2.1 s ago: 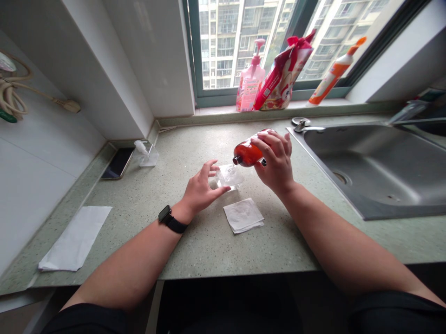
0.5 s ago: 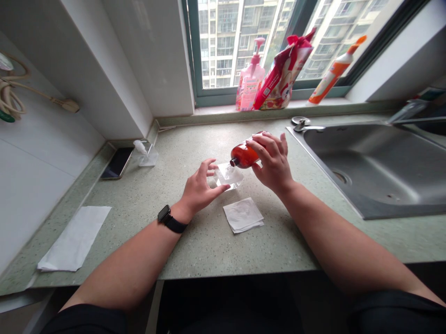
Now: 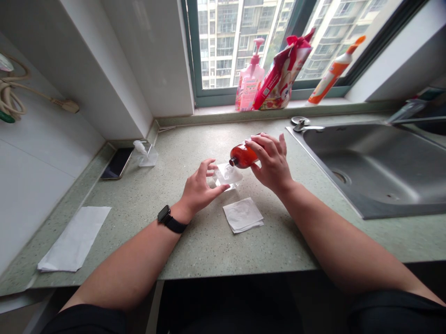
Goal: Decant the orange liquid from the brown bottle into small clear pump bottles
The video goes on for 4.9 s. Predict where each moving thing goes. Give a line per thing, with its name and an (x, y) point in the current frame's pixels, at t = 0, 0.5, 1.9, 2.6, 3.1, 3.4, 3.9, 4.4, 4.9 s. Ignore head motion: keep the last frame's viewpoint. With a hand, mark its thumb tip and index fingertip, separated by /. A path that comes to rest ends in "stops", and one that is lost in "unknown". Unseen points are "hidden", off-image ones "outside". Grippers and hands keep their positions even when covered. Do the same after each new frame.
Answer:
brown bottle: (247, 153) (247, 153) (267, 143) (247, 156) (255, 152) stops
small clear square bottle: (227, 176) (227, 175) (208, 158) (207, 158) (203, 156) (200, 155) (202, 156) (211, 160) (222, 167)
folded white tissue: (242, 215) (242, 215) (242, 215) (242, 215) (242, 215) (242, 215) (248, 222) (254, 153) (240, 171)
left hand: (229, 187)/(215, 161) (229, 187)/(215, 161) (207, 164)/(188, 150) (207, 164)/(188, 150) (202, 161)/(184, 149) (201, 160)/(181, 149) (203, 161)/(183, 149) (210, 167)/(193, 152) (218, 176)/(203, 154)
right hand: (252, 160)/(244, 143) (250, 160)/(247, 140) (255, 152)/(266, 135) (240, 164)/(245, 147) (273, 141)/(279, 129) (239, 194)/(239, 193) (246, 206)/(245, 209) (261, 155)/(257, 150) (235, 174)/(233, 173)

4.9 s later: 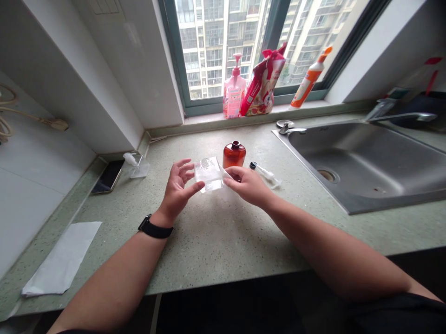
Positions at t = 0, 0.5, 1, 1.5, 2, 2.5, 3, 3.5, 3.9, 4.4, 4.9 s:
small clear square bottle: (209, 174) (212, 179) (215, 183) (217, 184) (213, 181) (215, 187) (212, 184) (207, 181) (198, 171) stops
folded white tissue: (228, 176) (230, 184) (233, 183) (231, 182) (233, 183) (228, 184) (228, 185) (227, 182) (225, 183) (228, 216) (229, 212)
left hand: (205, 183)/(191, 162) (208, 188)/(196, 165) (211, 195)/(201, 168) (214, 198)/(203, 168) (214, 195)/(199, 166) (219, 202)/(207, 171) (218, 198)/(204, 170) (215, 193)/(200, 168) (205, 181)/(184, 161) (202, 178)/(182, 162) (202, 178)/(182, 162)
right hand: (224, 180)/(221, 179) (222, 172)/(225, 174) (227, 169)/(229, 171) (225, 173)/(225, 176) (228, 170)/(228, 172) (225, 175)/(222, 178) (224, 171)/(226, 174) (225, 170)/(226, 170) (225, 173)/(226, 174) (226, 205)/(226, 208) (244, 167)/(250, 174)

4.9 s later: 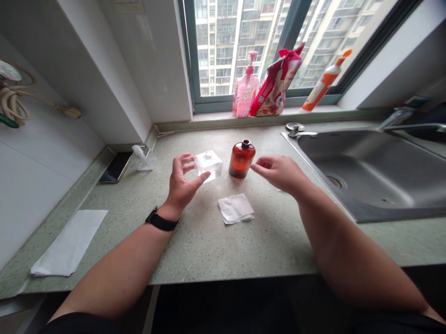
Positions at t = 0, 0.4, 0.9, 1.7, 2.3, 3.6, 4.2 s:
small clear square bottle: (208, 166) (210, 168) (211, 168) (215, 172) (219, 179) (230, 188) (234, 197)
white pump head with tube: (279, 178) (277, 178) (280, 143) (247, 163) (239, 170) (223, 177) (226, 181)
left hand: (209, 174)/(190, 157) (211, 176)/(193, 159) (212, 177)/(194, 158) (219, 185)/(203, 161) (224, 193)/(211, 165) (227, 200)/(216, 176) (229, 204)/(219, 180)
right hand: (252, 166)/(257, 174) (269, 176)/(279, 178) (272, 152)/(278, 153) (249, 165)/(253, 159) (243, 175)/(246, 158) (237, 183)/(231, 154) (243, 188)/(228, 159)

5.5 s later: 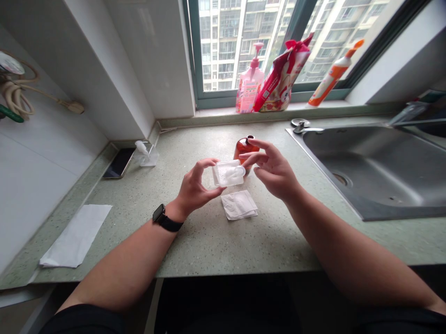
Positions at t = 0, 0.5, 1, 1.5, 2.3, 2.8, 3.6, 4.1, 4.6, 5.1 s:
small clear square bottle: (226, 173) (227, 173) (229, 176) (229, 177) (232, 177) (243, 181) (305, 142) (290, 150) (282, 150) (282, 150)
white pump head with tube: (238, 173) (237, 171) (241, 174) (241, 174) (246, 173) (256, 161) (315, 130) (300, 139) (293, 136) (293, 136)
left hand: (226, 189)/(216, 166) (225, 188)/(215, 166) (228, 192)/(219, 168) (228, 191)/(220, 169) (234, 193)/(223, 172) (231, 194)/(225, 164) (224, 183)/(223, 167) (224, 183)/(223, 168) (216, 175)/(215, 167) (169, 143)/(171, 166)
right hand: (250, 172)/(246, 145) (248, 172)/(244, 145) (233, 182)/(231, 172) (232, 181)/(228, 170) (233, 181)/(234, 170) (249, 176)/(247, 165) (290, 136)/(302, 136) (282, 139)/(293, 141) (292, 133)/(300, 136) (277, 146)/(279, 138)

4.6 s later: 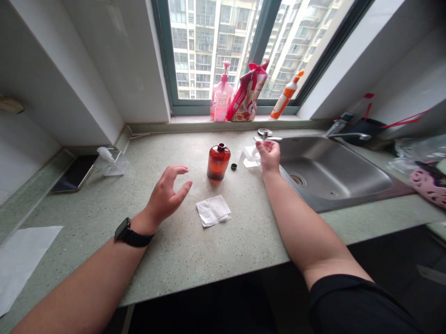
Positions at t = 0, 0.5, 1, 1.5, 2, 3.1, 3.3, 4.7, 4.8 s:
small clear pump bottle: (113, 163) (113, 163) (113, 163) (109, 160) (180, 170) (194, 188) (194, 188) (195, 185) (194, 181)
left hand: (190, 183)/(189, 174) (137, 151)/(141, 174) (112, 156)/(78, 147) (122, 163)/(94, 153) (179, 179)/(178, 162) (196, 195)/(199, 175) (196, 195)/(198, 173) (202, 196)/(194, 172) (200, 193)/(191, 171)
right hand: (258, 142)/(265, 144) (245, 154)/(246, 146) (230, 162)/(232, 151) (228, 163)/(227, 155) (213, 179)/(210, 174) (202, 189)/(207, 185) (204, 188)/(204, 180) (209, 181)/(214, 157) (212, 178)/(215, 155)

